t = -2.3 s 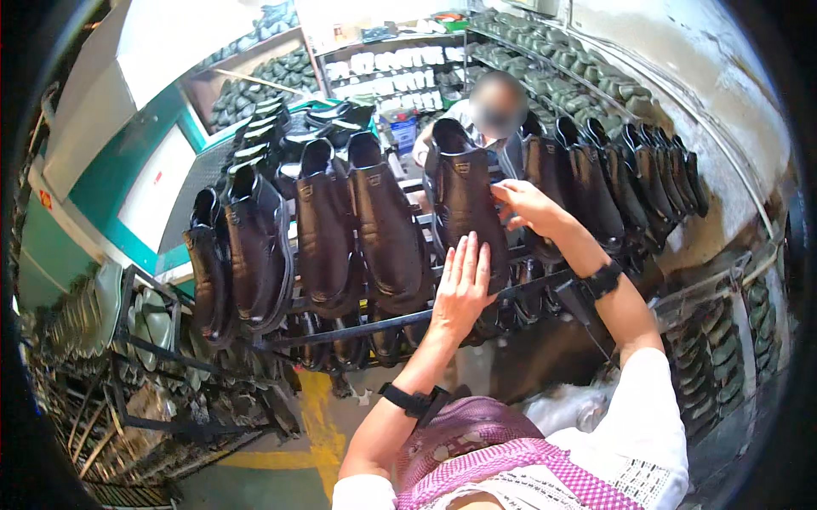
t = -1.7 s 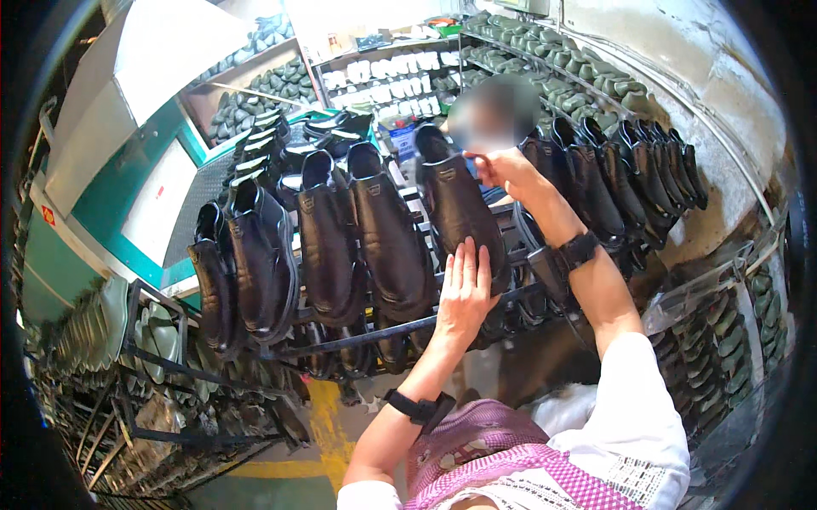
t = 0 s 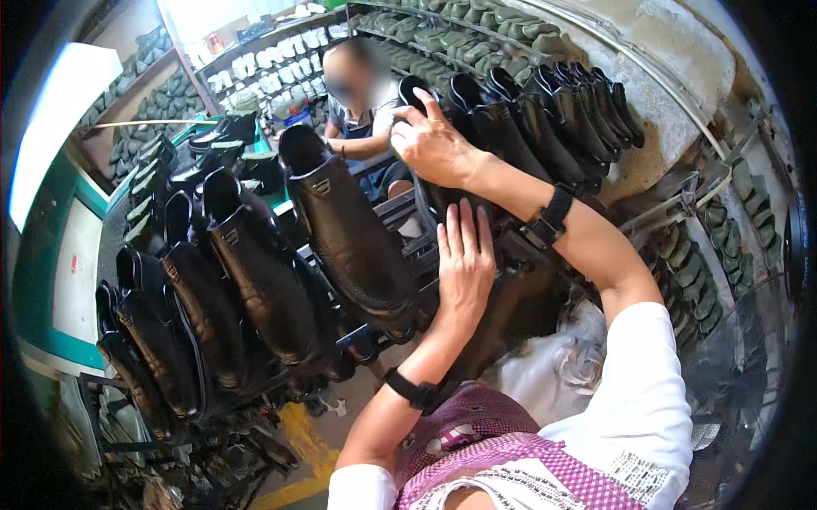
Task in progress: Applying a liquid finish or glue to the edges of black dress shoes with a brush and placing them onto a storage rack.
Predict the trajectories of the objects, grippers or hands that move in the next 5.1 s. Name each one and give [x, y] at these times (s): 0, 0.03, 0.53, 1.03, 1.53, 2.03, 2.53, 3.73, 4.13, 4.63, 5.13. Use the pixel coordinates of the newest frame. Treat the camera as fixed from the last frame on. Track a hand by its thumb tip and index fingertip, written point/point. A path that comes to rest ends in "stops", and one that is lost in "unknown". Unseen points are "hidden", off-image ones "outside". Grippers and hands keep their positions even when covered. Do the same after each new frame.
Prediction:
black leather dress shoe: [443, 185] [446, 184] [450, 160] [440, 158] [457, 159] [448, 163] [429, 188] [492, 158] [495, 159] [425, 187] [425, 187]
black leather dress shoe: [502, 131] [502, 131] [502, 131] [502, 131] [502, 131] [508, 153] [502, 156] [539, 137] [541, 139] [543, 130] [492, 160]
left hand: [480, 248]/[477, 209] [480, 248]/[476, 210] [483, 254]/[477, 210] [476, 260]/[467, 211] [472, 258]/[480, 206] [447, 257]/[472, 212] [443, 276]/[448, 233] [516, 244]/[527, 201] [519, 240]/[531, 199] [440, 346]/[443, 332] [377, 415]/[373, 409]
right hand: [410, 148]/[405, 141] [409, 137]/[407, 129] [454, 149]/[458, 143] [454, 189]/[454, 185] [539, 147]/[544, 137] [535, 196]/[535, 194] [530, 201]/[531, 195] [572, 168]/[567, 173] [567, 176]/[563, 180] [548, 177]/[559, 159] [549, 166]/[561, 164]

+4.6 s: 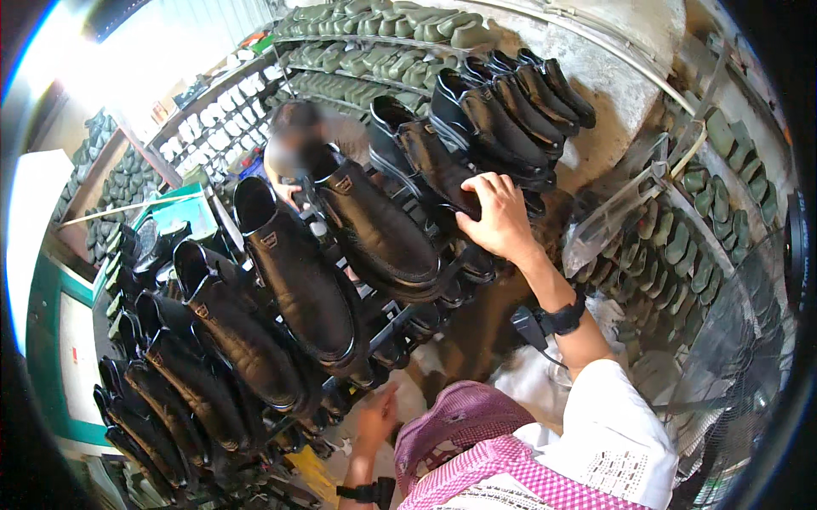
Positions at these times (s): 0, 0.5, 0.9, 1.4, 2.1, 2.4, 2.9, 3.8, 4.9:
black leather dress shoe: [430, 166] [372, 224] stops
left hand: [391, 401]/[392, 387] [363, 458]/[361, 452] [357, 480]/[356, 476] [354, 487]/[356, 483] [337, 500]/[342, 497] outside unknown
right hand: [461, 212]/[469, 188] [459, 199]/[473, 193] [462, 214]/[457, 204] [467, 183]/[475, 184] [526, 274]/[512, 305] [445, 371]/[449, 369] [422, 447]/[420, 439] outside [432, 472]/[434, 470]

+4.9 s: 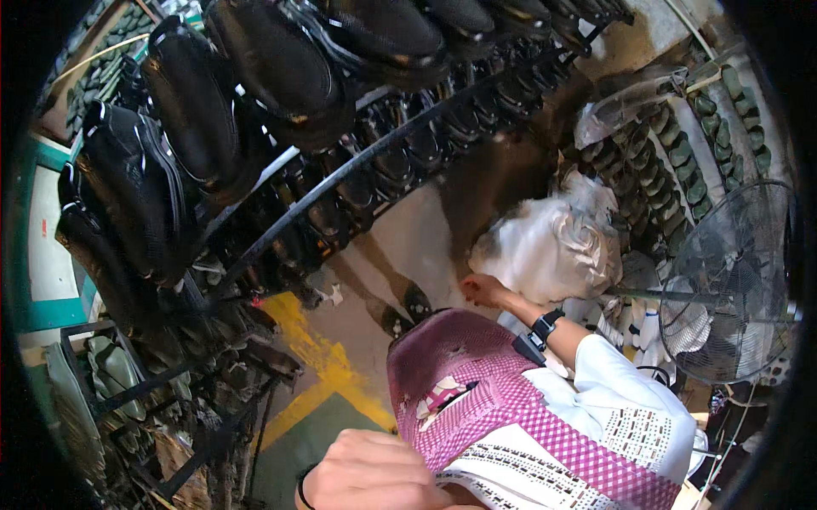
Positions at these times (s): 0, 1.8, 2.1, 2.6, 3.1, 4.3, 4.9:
black leather dress shoe: hidden hidden hidden hidden hidden [570, 62] [542, 154]
right hand: [461, 289]/[460, 290] [571, 35]/[577, 29] [555, 23]/[557, 24] [549, 19]/[551, 19] [550, 19]/[550, 17] [590, 71]/[584, 76] [567, 190]/[570, 200]

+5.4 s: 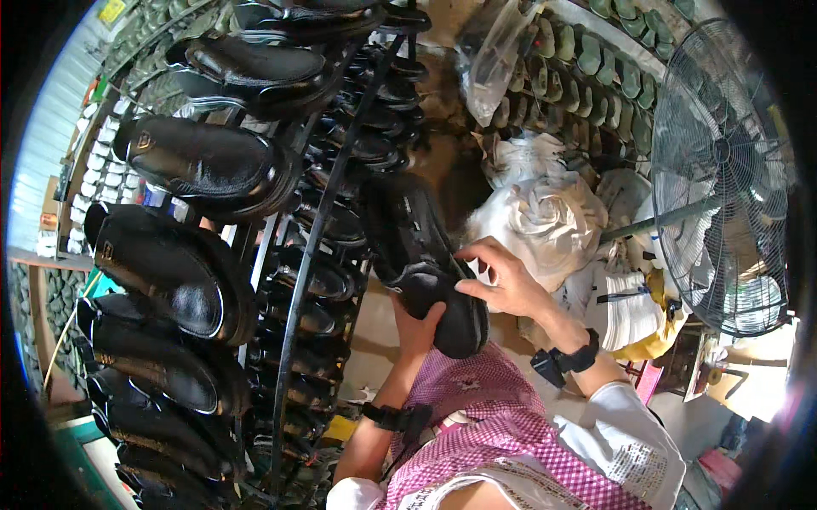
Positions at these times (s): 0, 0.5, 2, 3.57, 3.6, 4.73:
black leather dress shoe: [423, 264] [441, 276] [458, 180] hidden hidden [344, 484]
left hand: [443, 303]/[403, 276] [451, 327]/[401, 289] [451, 243]/[425, 223] [414, 360]/[412, 354] [409, 357]/[408, 350] [368, 481]/[358, 483]
right hand: [464, 288]/[471, 257] [472, 286]/[480, 303] [495, 224]/[504, 193] [409, 57]/[406, 39] [402, 66]/[398, 48] [369, 460]/[354, 453]

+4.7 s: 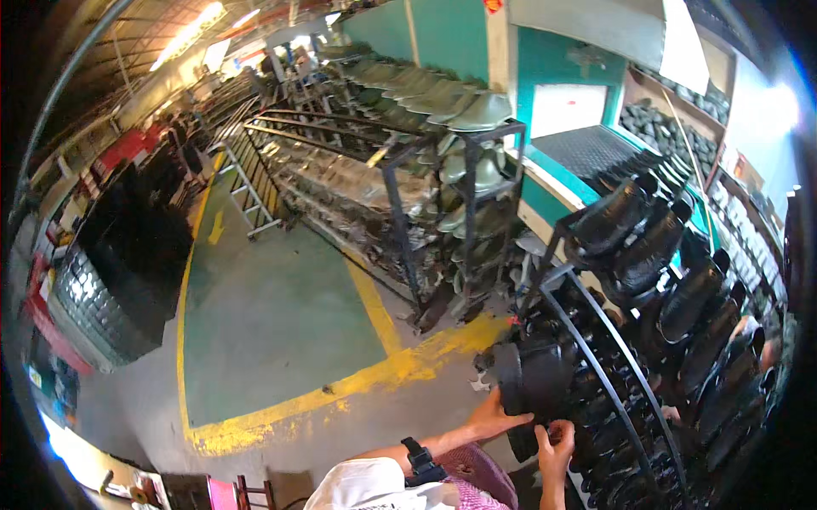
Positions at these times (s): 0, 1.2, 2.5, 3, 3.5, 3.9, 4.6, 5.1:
black leather dress shoe: [534, 386] [478, 389] [479, 396] [453, 370] [500, 374] [511, 375] [521, 393] [406, 385]
left hand: [529, 415]/[516, 389] [455, 378]/[479, 385] [483, 378]/[495, 387] [443, 350]/[475, 354] [474, 362]/[499, 364] [488, 369]/[506, 370] [499, 385]/[488, 368] [389, 383]/[383, 399]
right hand: [541, 431]/[554, 426] [503, 388]/[508, 378] [543, 363]/[543, 384] [576, 393]/[565, 403] [531, 420]/[524, 410] [540, 418]/[529, 413] [546, 436]/[564, 408] [449, 300]/[458, 280]

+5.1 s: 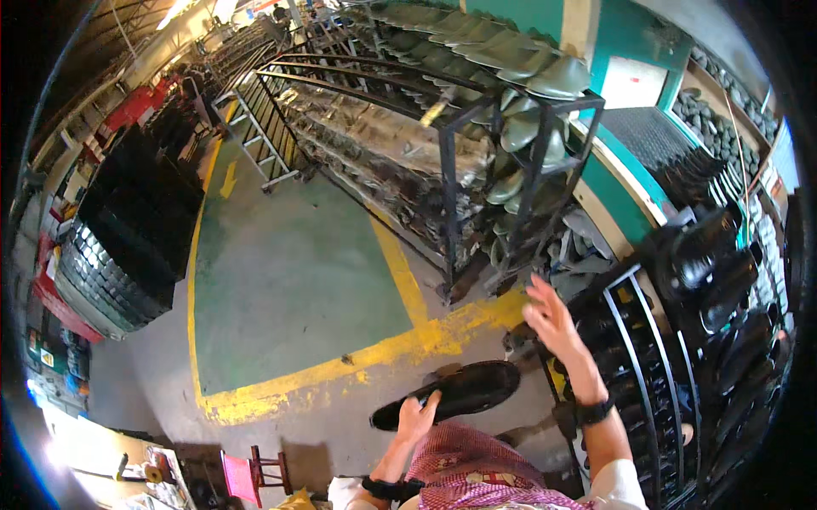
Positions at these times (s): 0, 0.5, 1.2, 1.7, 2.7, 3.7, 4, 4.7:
black leather dress shoe: [453, 394] [371, 332] [408, 292] [503, 367] [559, 416] [578, 393] [581, 395] [586, 492]
brush with pale wooden handle: [435, 111] [442, 109] [473, 250] [560, 399] [609, 464] [620, 455] [646, 480] outside
left hand: [436, 394]/[425, 406] [356, 336]/[357, 348] [391, 300]/[385, 308] [489, 367]/[465, 386] [541, 413]/[520, 422] [564, 379]/[543, 385] [569, 376]/[552, 382] [596, 494]/[585, 483]
right hand: [523, 312]/[530, 284] [446, 112]/[429, 130] [505, 289]/[503, 287] [561, 438]/[568, 426] [598, 499]/[604, 488] [606, 487]/[608, 481] [620, 504]/[624, 493] outside

